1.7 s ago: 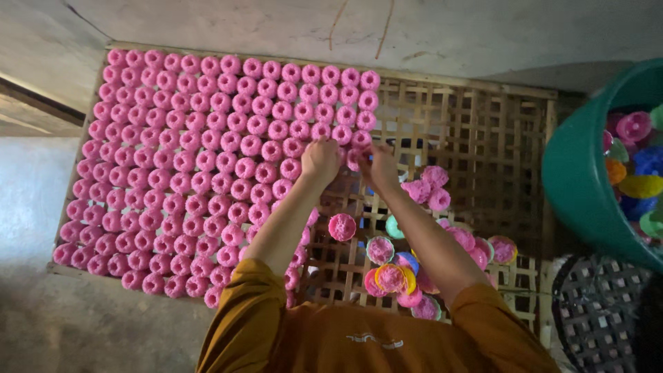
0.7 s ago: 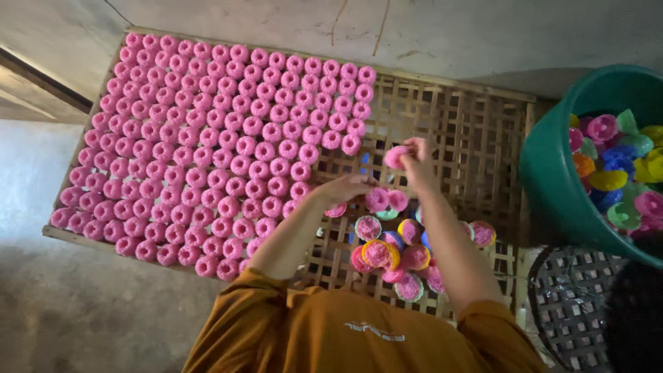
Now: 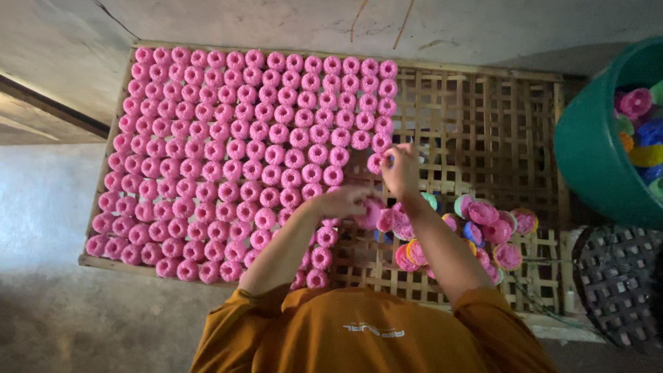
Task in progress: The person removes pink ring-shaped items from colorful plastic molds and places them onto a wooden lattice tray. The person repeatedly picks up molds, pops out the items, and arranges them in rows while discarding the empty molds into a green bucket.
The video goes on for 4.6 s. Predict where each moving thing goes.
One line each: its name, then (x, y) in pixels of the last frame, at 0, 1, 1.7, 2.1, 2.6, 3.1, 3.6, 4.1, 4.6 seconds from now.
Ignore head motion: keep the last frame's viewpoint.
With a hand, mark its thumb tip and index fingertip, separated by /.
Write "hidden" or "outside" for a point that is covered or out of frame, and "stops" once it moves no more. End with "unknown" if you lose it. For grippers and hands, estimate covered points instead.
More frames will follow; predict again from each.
pink ring: (385, 220) (385, 220) (394, 220) (391, 185) (380, 184) (374, 183) stops
mint green plastic mold: hidden hidden (423, 182) (423, 182) (423, 182) (419, 177) (429, 193) (443, 191) (623, 166)
mint green plastic mold: (428, 205) (428, 205) (428, 205) (428, 205) (428, 205) (428, 205) (426, 206) (452, 201) (646, 185)
pink plastic mold: (374, 207) (374, 207) (374, 207) (374, 207) (374, 207) (380, 219) (368, 228) (387, 218) (638, 160)
left hand: (366, 210)/(377, 200) (359, 160)/(361, 154) (361, 186)/(361, 172) (356, 181)/(354, 173) (358, 192)/(363, 178) (373, 224)/(375, 202) (360, 228)/(363, 210) (373, 217)/(374, 198) (427, 243)/(430, 211)
right hand: (381, 156)/(385, 149) (434, 184)/(439, 176) (384, 222)/(396, 217) (391, 181)/(400, 175) (385, 177)/(386, 174) (416, 181)/(429, 164) (431, 194)/(433, 171) (431, 200)/(445, 177) outside/(601, 152)

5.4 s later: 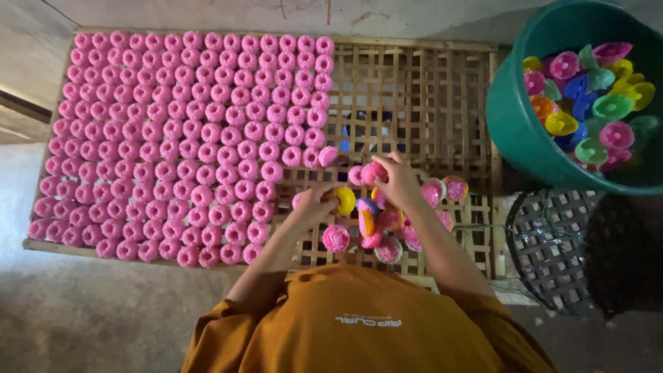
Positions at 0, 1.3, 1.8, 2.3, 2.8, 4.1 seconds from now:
pink ring: (328, 155) (328, 155) (323, 156) (313, 159) stops
pink ring: (357, 175) (357, 175) (357, 175) (320, 176) (316, 177) (311, 179)
yellow plastic mold: (343, 201) (460, 136) hidden hidden hidden hidden
pink plastic mold: (373, 173) (476, 149) hidden hidden hidden hidden
left hand: (334, 204)/(338, 183) (339, 189)/(334, 166) (321, 175)/(314, 162) (303, 180)/(299, 171) (304, 177)/(303, 173) (294, 193)/(293, 195)
right hand: (378, 181)/(374, 159) (478, 148)/(480, 129) (337, 150)/(334, 142) (334, 170)/(342, 158) (336, 174)/(338, 168) (378, 178)/(378, 166)

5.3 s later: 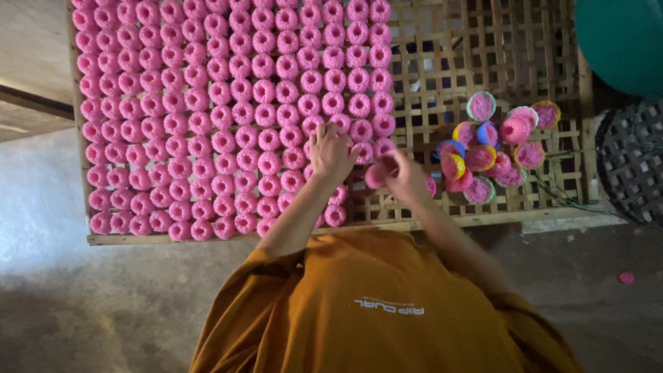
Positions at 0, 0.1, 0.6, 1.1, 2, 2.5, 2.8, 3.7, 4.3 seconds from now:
pink ring: (376, 175) (360, 178) (363, 176) hidden hidden hidden hidden hidden hidden
pink plastic mold: (428, 186) (428, 186) (422, 185) (455, 165) (397, 180) hidden hidden hidden hidden
blue plastic mold: (450, 151) (450, 151) (450, 151) (450, 151) (414, 145) (398, 141) (398, 140) (400, 140) (522, 71)
yellow plastic mold: hidden hidden hidden hidden (427, 142) (427, 142) (427, 142) (429, 142) (564, 74)
left hand: (359, 150)/(348, 147) (356, 149)/(348, 145) (357, 186)/(360, 179) (392, 184)/(397, 172) (395, 185)/(377, 152) (395, 152)/(384, 134) (407, 144)/(397, 130) (410, 151)/(398, 119) (420, 132)/(423, 118)
right hand: (378, 169)/(385, 157) (365, 173)/(370, 166) (411, 191)/(419, 169) (448, 161)/(463, 147) (405, 168)/(401, 148) (485, 106)/(482, 103) (417, 148)/(418, 128) (432, 147)/(435, 117) (605, 54)/(568, 44)

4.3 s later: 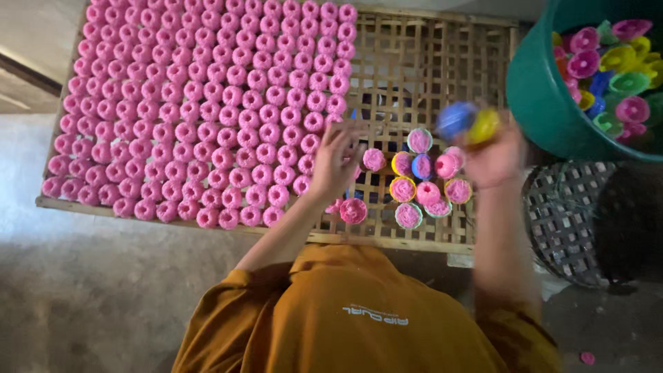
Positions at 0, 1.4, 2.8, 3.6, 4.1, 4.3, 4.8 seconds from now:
pink plastic mold: (353, 210) (353, 210) (347, 209) (299, 188) (293, 188) (324, 190) (624, 67)
pink ring: hidden hidden hidden (344, 215) (319, 207) (321, 204) (325, 194)
left hand: (360, 155)/(364, 143) (299, 205)/(297, 193) (303, 219)/(301, 209) (309, 189)/(308, 175) (306, 189)/(303, 174) (333, 202)/(326, 175) (394, 207)/(412, 189)
right hand: (514, 113)/(487, 101) (347, 176)/(350, 171) (350, 215)/(361, 195) (352, 213)/(355, 202) (329, 203)/(342, 202) (340, 201)/(343, 187) (509, 133)/(502, 131)

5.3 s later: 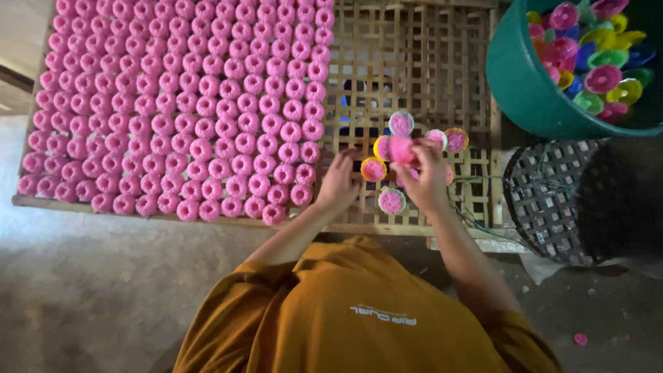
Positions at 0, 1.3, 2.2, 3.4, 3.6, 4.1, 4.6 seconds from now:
pink plastic mold: (402, 149) (278, 177) hidden hidden hidden hidden hidden
mint green plastic mold: (401, 123) hidden (400, 128) (395, 79) (485, 48) hidden hidden
yellow plastic mold: (455, 140) (455, 140) (455, 140) (413, 67) (512, 36) hidden hidden
yellow plastic mold: (382, 148) (382, 148) (382, 148) (382, 148) (382, 148) (371, 174) (373, 120)
mint green plastic mold: (436, 139) (436, 139) (436, 139) (436, 139) (436, 139) (414, 157) (445, 106)
pink plastic mold: (423, 151) (423, 151) (423, 151) (423, 151) (423, 151) (411, 166) (436, 105)
pink ring: hidden hidden hidden (379, 153) (379, 153) (372, 177) (368, 163)
left hand: (359, 179)/(361, 154) (279, 182)/(277, 165) (395, 141)/(407, 132) (389, 91)/(386, 72) (431, 62)/(439, 43) (364, 183)/(357, 174) (374, 146)/(370, 121)
right hand: (391, 165)/(404, 152) (313, 216)/(319, 209) (472, 133)/(478, 127) (410, 85)/(420, 60) (485, 62)/(508, 38) (411, 163)/(417, 157) (432, 129)/(447, 114)

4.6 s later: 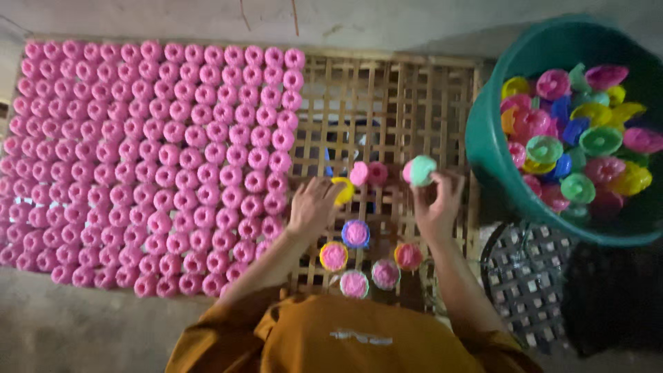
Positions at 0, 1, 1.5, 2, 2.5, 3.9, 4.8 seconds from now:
yellow plastic mold: (341, 190) (535, 141) hidden hidden hidden hidden hidden
mint green plastic mold: (422, 170) (548, 143) (548, 143) (548, 143) (548, 143) hidden hidden
pink plastic mold: (410, 172) (417, 177) (447, 168) (559, 141) hidden hidden hidden
blue plastic mold: (355, 233) (355, 233) (355, 233) (365, 237) (374, 241) hidden hidden
yellow plastic mold: (407, 256) (407, 256) (407, 256) (407, 256) (393, 256) hidden hidden
yellow plastic mold: (334, 256) (334, 256) (334, 256) hidden hidden (332, 247) (348, 229)
mint green plastic mold: (385, 274) (385, 274) (385, 274) (385, 274) (385, 274) hidden (411, 234)
pink ring: (344, 219) (328, 192) stops
left hand: (347, 207)/(342, 182) (403, 180)/(410, 164) (370, 205)/(367, 190) (350, 245)/(364, 229) (366, 244)/(372, 220) (333, 282)/(345, 252) (334, 233)/(351, 211)
right hand: (410, 189)/(425, 177) (466, 175)/(501, 156) (433, 181)/(444, 170) (496, 186)/(536, 186) (406, 257)/(408, 251) (382, 297)/(373, 285) (411, 240)/(417, 214)

